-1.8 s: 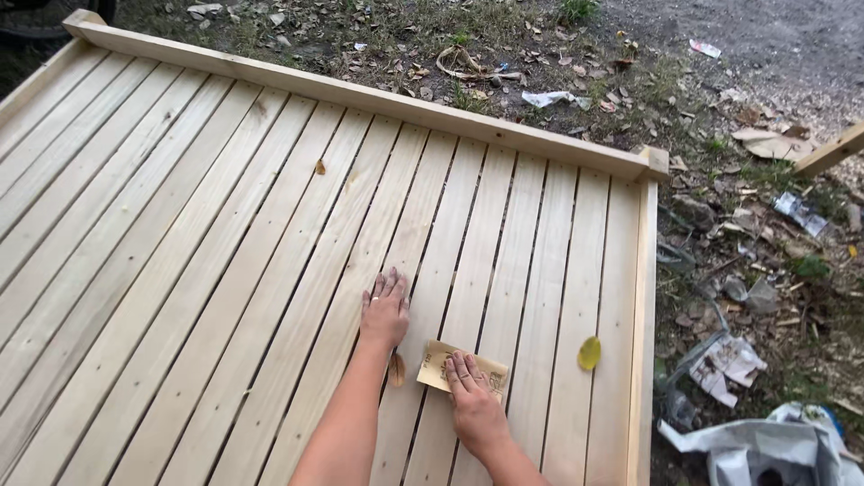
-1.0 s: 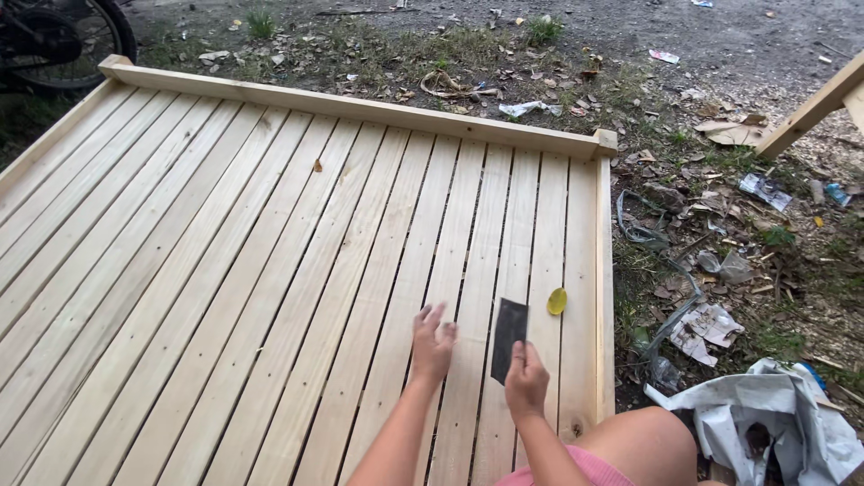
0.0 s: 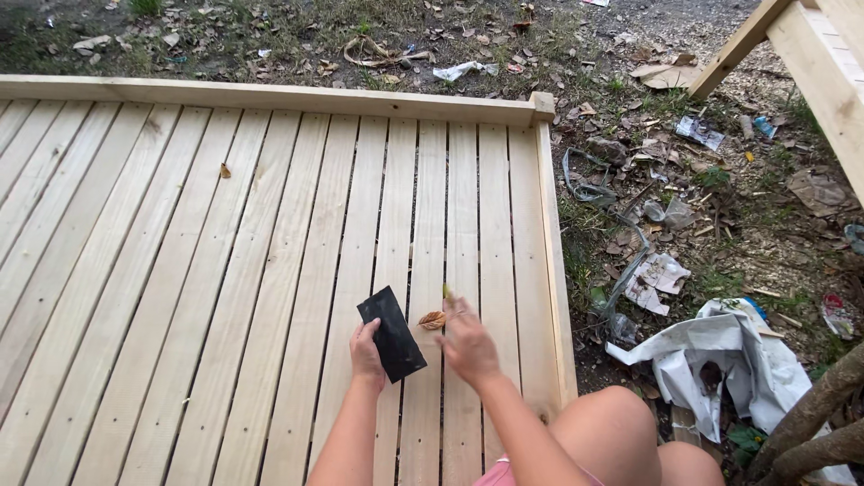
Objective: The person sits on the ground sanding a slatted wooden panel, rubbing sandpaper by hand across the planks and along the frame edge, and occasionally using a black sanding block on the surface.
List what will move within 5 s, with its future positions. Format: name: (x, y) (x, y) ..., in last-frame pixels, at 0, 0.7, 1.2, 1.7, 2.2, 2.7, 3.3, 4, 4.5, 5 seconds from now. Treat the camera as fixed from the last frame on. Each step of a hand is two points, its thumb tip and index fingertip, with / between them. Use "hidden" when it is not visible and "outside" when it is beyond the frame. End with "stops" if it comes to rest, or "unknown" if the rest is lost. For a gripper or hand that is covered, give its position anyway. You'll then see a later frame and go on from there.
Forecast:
sandpaper sheet, black with tan printed back: (391, 333) (466, 303) (453, 315) (448, 302) (400, 285) (417, 298) (418, 294) (344, 282) (344, 299) (347, 210)
yellow-green oval leaf: (447, 293) (609, 300) hidden hidden hidden hidden hidden hidden hidden hidden
brown dry oval leaf: (432, 320) (565, 311) hidden hidden hidden hidden hidden hidden hidden hidden
left hand: (376, 317)/(384, 313) (452, 278)/(453, 282) (442, 294)/(444, 299) (445, 290)/(445, 287) (370, 279)/(365, 273) (367, 239)/(349, 217) (385, 294)/(373, 269) (344, 290)/(343, 271) (361, 311)/(347, 285) (365, 221)/(351, 196)
right hand: (442, 335)/(450, 300) (557, 303)/(578, 293) (513, 329)/(543, 293) (469, 328)/(476, 303) (420, 289)/(429, 282) (434, 304)/(441, 300) (433, 299)/(444, 294) (439, 290)/(441, 287) (428, 280)/(434, 273) (396, 270)/(407, 244)

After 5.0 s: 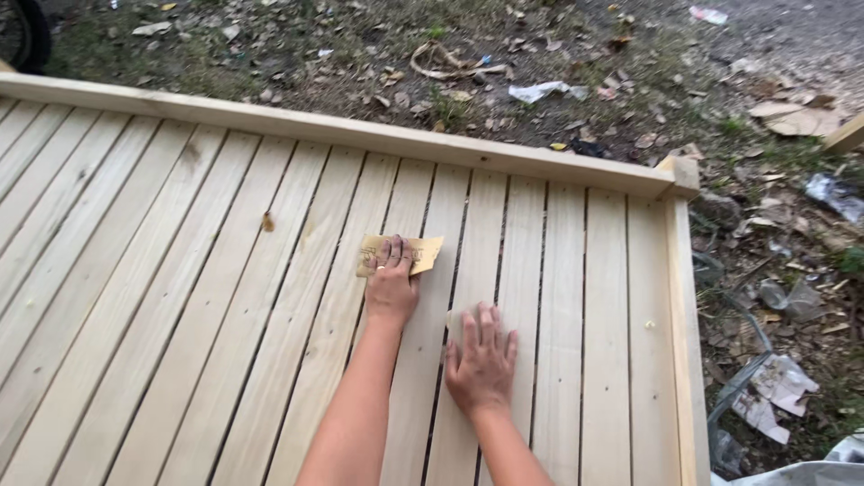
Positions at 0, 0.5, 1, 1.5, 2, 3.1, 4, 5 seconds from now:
sandpaper sheet, black with tan printed back: (398, 255) (405, 243) (381, 335) (388, 227) (381, 272) (379, 394) (384, 397) (378, 441)
left hand: (417, 271)/(405, 240) (422, 264)/(418, 231) (396, 357)/(392, 321) (410, 234)/(402, 207) (399, 292)/(394, 261) (393, 416)/(386, 369) (388, 432)/(393, 378) (395, 464)/(387, 416)

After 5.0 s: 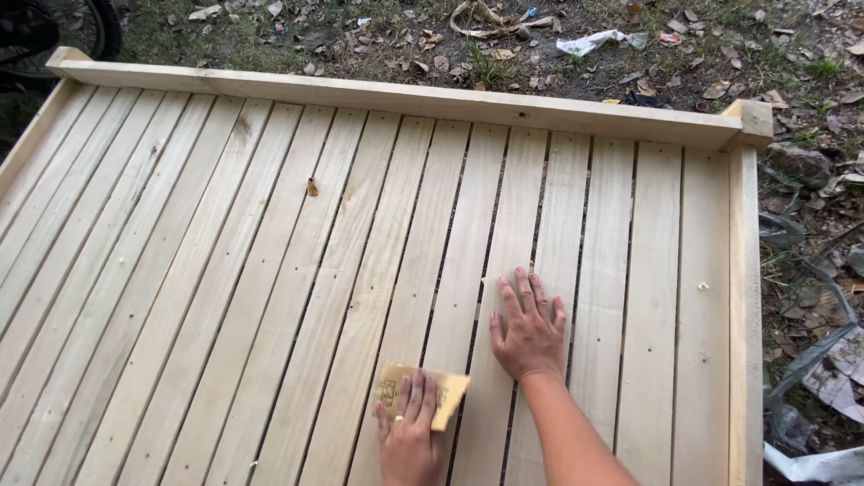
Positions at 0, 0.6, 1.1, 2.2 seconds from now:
sandpaper sheet, black with tan printed back: (420, 396) (439, 161) (417, 315) (418, 233)
left hand: (435, 418)/(428, 374) (456, 174)/(448, 148) (427, 342)/(424, 303) (429, 252)/(426, 229)

